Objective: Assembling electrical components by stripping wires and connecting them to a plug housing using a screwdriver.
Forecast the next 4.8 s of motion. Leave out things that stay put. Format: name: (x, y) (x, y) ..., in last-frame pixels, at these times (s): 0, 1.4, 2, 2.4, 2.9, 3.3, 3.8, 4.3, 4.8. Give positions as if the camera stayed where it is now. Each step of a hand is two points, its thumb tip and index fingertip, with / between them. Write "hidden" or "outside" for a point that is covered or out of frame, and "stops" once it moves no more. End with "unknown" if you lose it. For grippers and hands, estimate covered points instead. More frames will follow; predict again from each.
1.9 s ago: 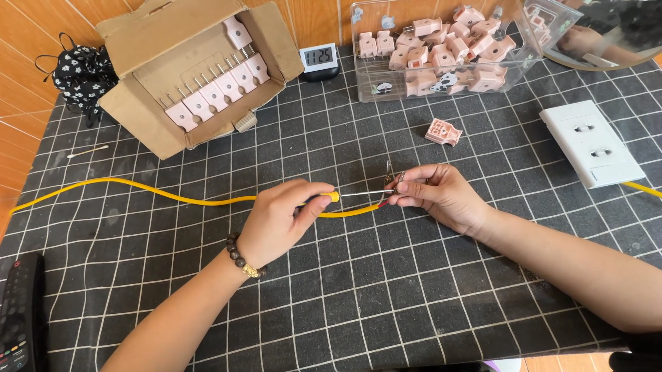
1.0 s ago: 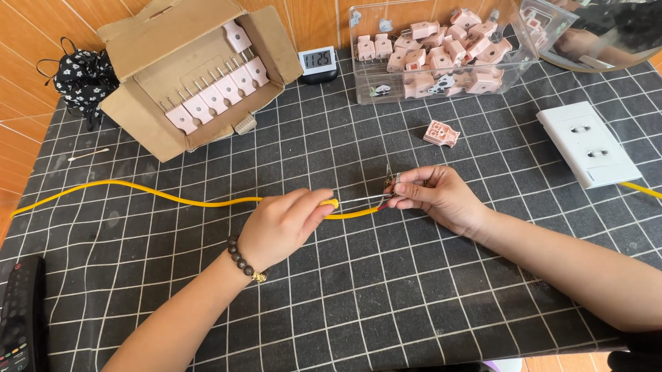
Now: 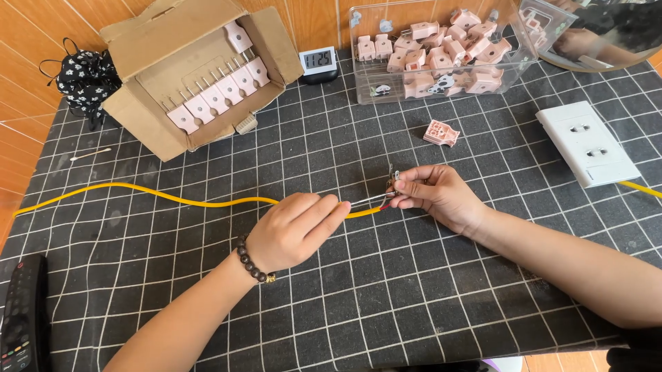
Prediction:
yellow and blue screwdriver: (354, 205) (289, 169) stops
yellow cable with metal prongs: (197, 204) (204, 208) (190, 199) (189, 199) (197, 206) (200, 210) (201, 218) (197, 224) (199, 230)
pink plug housing base half: (440, 131) hidden (415, 179) (409, 204) (397, 211) (387, 163) (381, 169) (380, 174) (385, 174)
left hand: (337, 213)/(350, 210) (346, 215)/(353, 205) (324, 194)/(326, 187) (323, 190)/(327, 183) (340, 203)/(350, 190) (342, 212)/(356, 194) (337, 210)/(357, 195) stops
right hand: (396, 183)/(392, 182) (427, 158)/(425, 144) (418, 180)/(420, 163) (411, 210)/(417, 194) (384, 217)/(382, 207) (376, 171)/(368, 157) (380, 184)/(363, 157) (371, 176)/(360, 164) (381, 165)/(367, 152)

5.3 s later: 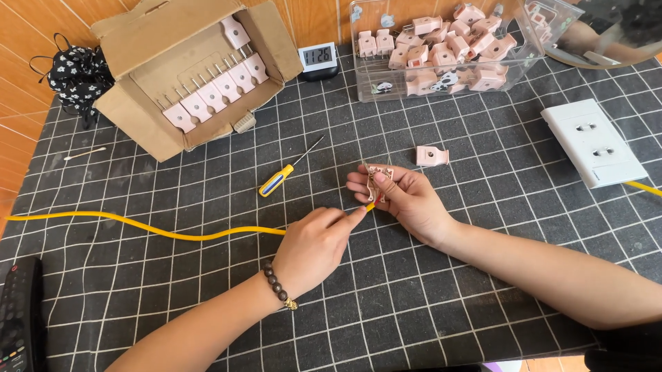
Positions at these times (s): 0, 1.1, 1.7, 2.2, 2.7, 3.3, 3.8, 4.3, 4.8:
pink plug housing base half: (380, 182) (373, 199) (369, 205) (371, 200) (372, 199) (375, 199) stops
pink plug housing cover half: (431, 156) (431, 156) (375, 170) (326, 182) (330, 193) (366, 199) (368, 200) stops
left hand: (344, 227)/(365, 211) (367, 183)/(370, 174) (426, 149)/(424, 153) (319, 196)/(332, 193) (330, 210)/(334, 178) (361, 217)/(370, 190) (363, 213)/(372, 190) (363, 215)/(370, 193) (366, 218)/(376, 191)
right hand: (375, 173)/(357, 166) (359, 190)/(349, 197) (358, 196)/(345, 208) (363, 192)/(349, 199) (365, 190)/(349, 197) (361, 192)/(354, 202) (359, 196)/(356, 204) (364, 211)/(351, 201) (358, 207)/(357, 201)

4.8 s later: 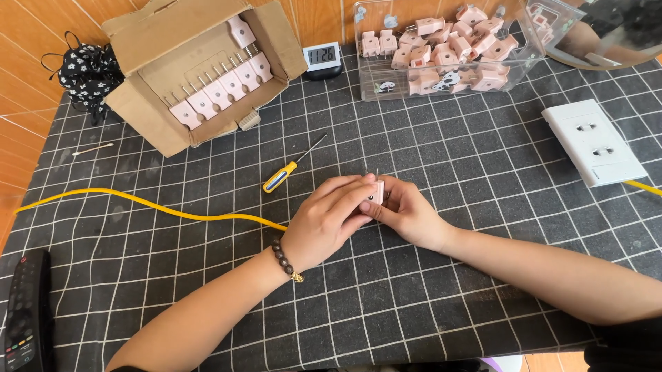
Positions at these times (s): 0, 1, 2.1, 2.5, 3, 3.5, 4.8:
yellow and blue screwdriver: (291, 166) (296, 166) (333, 207) (350, 215) (340, 211) (343, 212) (337, 217)
pink plug housing base half: (381, 192) (383, 176) (383, 176) (379, 180) stops
pink plug housing cover half: (374, 193) (380, 180) (378, 179) (374, 183) stops
left hand: (369, 213)/(378, 187) (290, 182)/(299, 152) (333, 209)/(332, 205) (341, 226)/(343, 233) (328, 221)/(339, 215) (358, 232)/(334, 208) (350, 227)/(353, 204)
right hand: (361, 203)/(359, 197) (366, 190)/(360, 178) (365, 189)/(358, 175) (366, 196)/(359, 183) stops

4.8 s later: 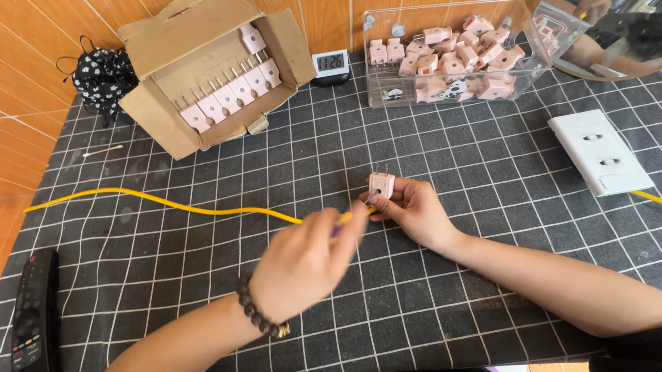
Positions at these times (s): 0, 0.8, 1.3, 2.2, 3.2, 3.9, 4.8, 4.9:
yellow and blue screwdriver: (346, 217) (353, 213) (365, 211) (300, 157) (296, 166) stops
yellow cable with metal prongs: (203, 212) (204, 212) (206, 212) (204, 213) (183, 236) (173, 223) (180, 219) (181, 218)
pink plug housing base half: (385, 184) (384, 185) (383, 185) (386, 180) (366, 228) (352, 206) (352, 207) (358, 210)
pink plug housing cover half: (380, 187) (378, 188) (378, 188) (382, 182) (363, 223) (348, 202) (347, 205) (352, 208)
white power socket box with yellow cord: (601, 152) (601, 152) (601, 152) (601, 152) (601, 152) (576, 159) (376, 216) (376, 216)
left hand: (357, 228)/(361, 206) (354, 224)/(342, 210) (360, 231)/(360, 237) (293, 165)/(297, 154) (368, 235)/(375, 206) (351, 203)/(358, 186) (367, 219)/(354, 198) (370, 219)/(359, 202)
right hand: (371, 200)/(364, 186) (371, 201)/(363, 193) (370, 201)/(363, 194) (372, 190)/(366, 188) (374, 206)/(371, 242) (530, 164)/(582, 154) (386, 255)/(383, 191) (382, 256)/(381, 190)

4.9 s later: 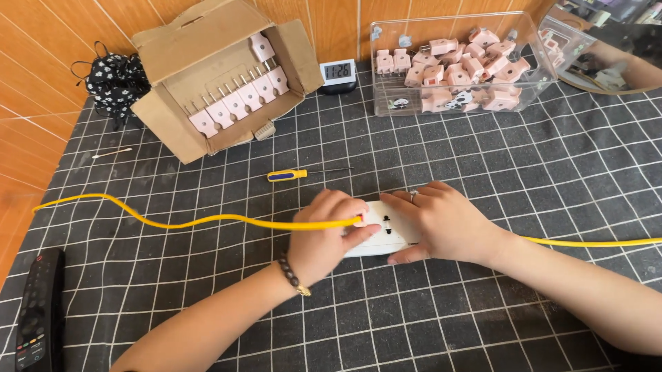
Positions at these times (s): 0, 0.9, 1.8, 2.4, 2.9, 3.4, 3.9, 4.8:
left hand: (374, 228)/(363, 211) (363, 255)/(361, 195) (365, 256)/(363, 195) (365, 255)/(362, 192) (364, 254)/(361, 189) stops

